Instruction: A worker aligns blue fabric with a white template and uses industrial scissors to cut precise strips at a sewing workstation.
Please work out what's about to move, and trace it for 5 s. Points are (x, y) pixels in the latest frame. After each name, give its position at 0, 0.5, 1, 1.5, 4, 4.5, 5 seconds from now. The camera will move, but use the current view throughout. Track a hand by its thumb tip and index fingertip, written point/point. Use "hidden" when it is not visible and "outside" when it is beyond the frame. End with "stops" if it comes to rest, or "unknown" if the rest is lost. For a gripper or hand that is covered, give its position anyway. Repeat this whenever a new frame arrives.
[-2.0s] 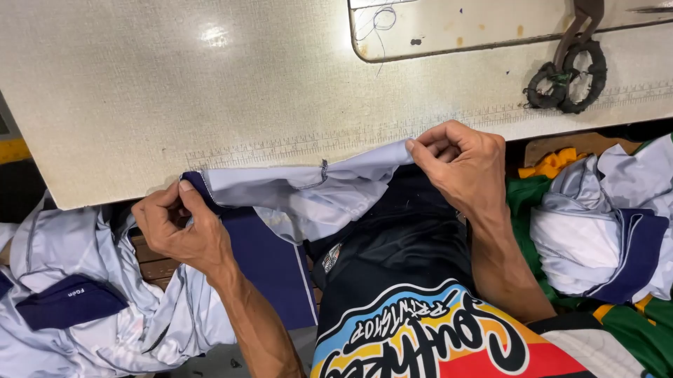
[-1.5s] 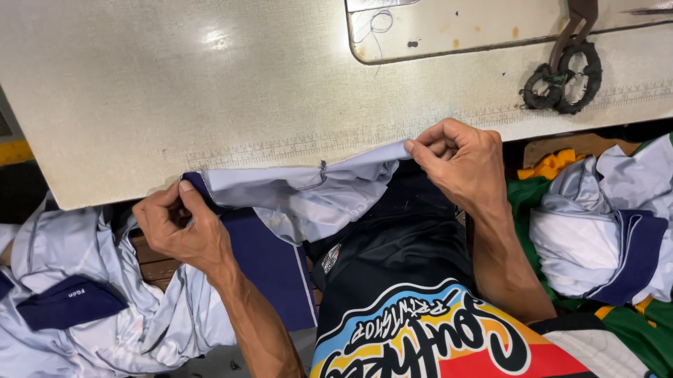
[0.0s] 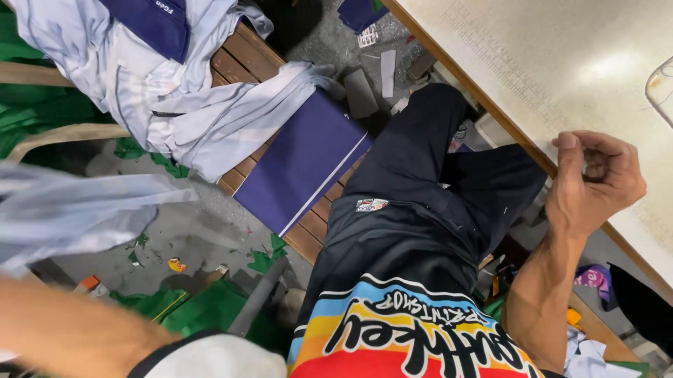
light blue garment with navy trim: hidden (255, 82) (288, 76) stops
navy fabric panel with white back: (302, 163) (302, 163) (302, 163) (315, 145) outside (557, 55) (586, 31)
right hand: (567, 130)/(572, 142) (570, 135)/(573, 147) (567, 133)/(566, 147) (566, 136)/(563, 150) outside (611, 127)/(620, 110) outside

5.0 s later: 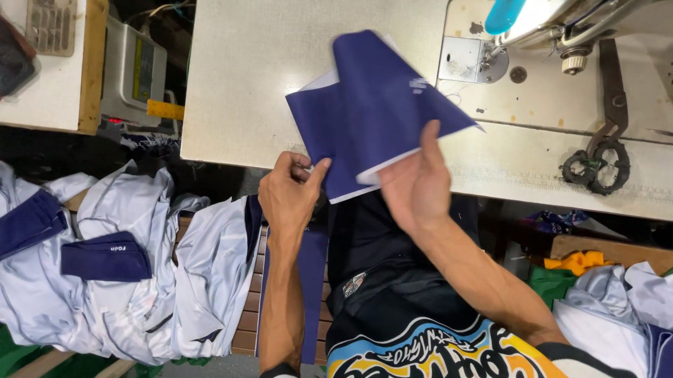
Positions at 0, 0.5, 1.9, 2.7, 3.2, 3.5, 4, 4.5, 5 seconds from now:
navy fabric panel with white back: (368, 116) (345, 138) (386, 105) (385, 98) (379, 99) (341, 107) (335, 97) (322, 75) (329, 130)
left hand: (329, 165)/(308, 170) (249, 233)/(250, 187) (307, 102)/(292, 85) (306, 122)/(299, 89) (300, 135)/(290, 98) (284, 151)/(259, 128) (294, 141)/(287, 113) (335, 112)/(301, 96) (286, 121)/(252, 109)
right hand: (434, 118)/(397, 95) (415, 123)/(395, 110) (474, 119)/(478, 97) (470, 121)/(469, 106) (460, 119)/(463, 101) (426, 91)/(430, 69) (417, 49)/(425, 36) (369, 40)/(370, 40) (378, 230)/(366, 229)

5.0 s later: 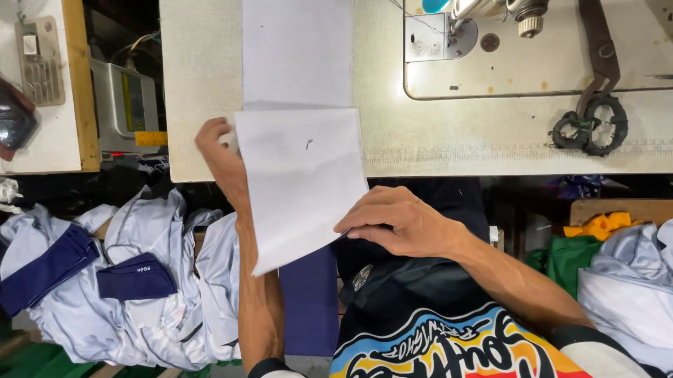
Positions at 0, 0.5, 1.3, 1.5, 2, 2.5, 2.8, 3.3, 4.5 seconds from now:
navy fabric panel with white back: (300, 136) (336, 121) (342, 91) (340, 87) (334, 89) (336, 100) (339, 108) (339, 110) (340, 120)
large dark tailor scissors: (602, 79) (602, 79) (602, 79) (602, 85) (583, 154) (494, 241) (477, 218) (473, 216) (461, 194)
left hand: (257, 135)/(222, 129) (303, 146)/(295, 116) (331, 71)/(293, 35) (393, 138)/(360, 96) (409, 153)/(369, 103) (409, 155)/(365, 100) (411, 159)/(367, 104) (411, 161)/(367, 106) (429, 190)/(390, 134)
right hand: (349, 232)/(336, 233) (379, 256)/(367, 257) (518, 161)/(518, 151) (561, 135)/(586, 116) (572, 234)/(585, 226) (530, 298)/(525, 297) (497, 277)/(509, 271) (481, 279)/(511, 272) (469, 253)/(493, 251)

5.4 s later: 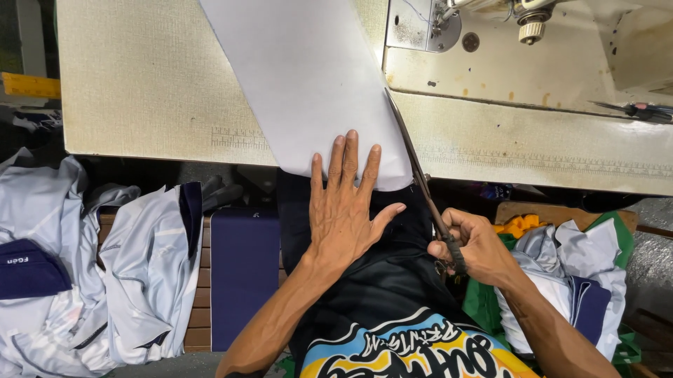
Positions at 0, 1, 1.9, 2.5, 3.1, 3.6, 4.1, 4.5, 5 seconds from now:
navy fabric panel with white back: (313, 89) (309, 90) (300, 87) (300, 85) (300, 80) (303, 76) (299, 76) (302, 83) (301, 90)
large dark tailor scissors: (424, 184) (420, 191) (419, 196) (415, 179) (412, 167) (407, 152) (405, 159) (403, 160) (399, 157)
left hand: (407, 204)/(377, 145) (371, 140)/(347, 62) (383, 165)/(351, 92) (392, 181)/(360, 110) (398, 193)/(368, 124) (401, 204)/(373, 134) (355, 116)/(343, 67) (360, 120)/(329, 36) (364, 130)/(333, 48)
right hand: (427, 247)/(451, 243) (426, 251)/(444, 247) (424, 259)/(444, 256) (420, 243)/(443, 240) (416, 225)/(438, 224) (413, 211)/(433, 212) (411, 216)/(433, 217) (411, 218)/(432, 218) (405, 213)/(432, 213)

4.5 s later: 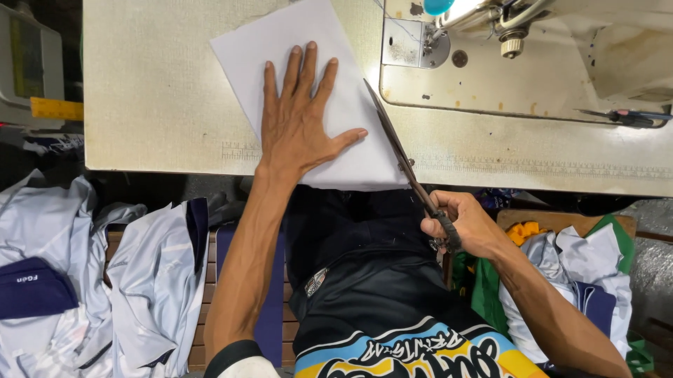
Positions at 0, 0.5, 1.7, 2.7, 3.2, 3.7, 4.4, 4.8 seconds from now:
navy fabric panel with white back: (310, 100) (309, 106) (315, 121) (318, 122) (315, 120) (293, 101) (271, 83) (267, 113)
large dark tailor scissors: (407, 168) (404, 165) (394, 143) (386, 120) (408, 137) (575, 136) (578, 111) (578, 111)
left hand: (365, 132)/(334, 56) (369, 141)/(339, 67) (383, 165)/(350, 91) (385, 171)/(353, 97) (374, 166)/(346, 91) unknown
right hand: (418, 223)/(437, 223) (411, 219)/(437, 219) (399, 193)/(427, 197) (388, 166)/(412, 176) (416, 191)/(434, 195) (538, 176)/(561, 187) (410, 139)/(416, 118) (405, 140)/(411, 126)

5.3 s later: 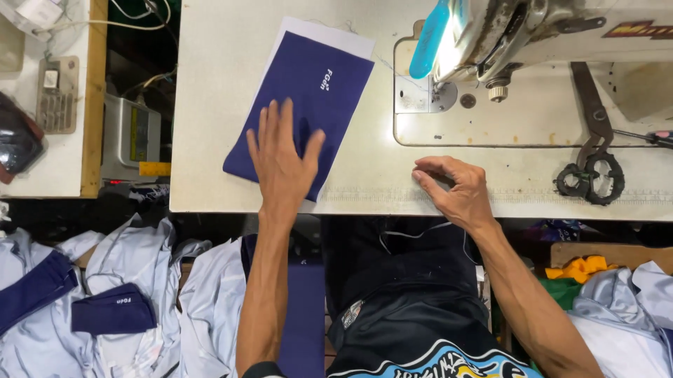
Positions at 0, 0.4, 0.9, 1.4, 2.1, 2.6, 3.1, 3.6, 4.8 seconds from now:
navy fabric panel with white back: (303, 110) (321, 152) (322, 157) (322, 150) (324, 147) (338, 129) (341, 135) stops
left hand: (319, 132)/(286, 101) (308, 190)/(302, 160) (257, 168)/(244, 174) (256, 164)/(240, 167) (253, 164)/(233, 149) (271, 165)/(271, 147) (272, 174)/(271, 136) (272, 172)/(271, 133) (266, 138)/(255, 113)
right hand: (414, 171)/(415, 165) (389, 156)/(399, 141) (391, 135)/(400, 137) (389, 125)/(397, 122) (386, 128)/(400, 116) (399, 131)/(413, 117) (405, 140)/(416, 128) (406, 141)/(418, 129) (418, 145)/(425, 125)

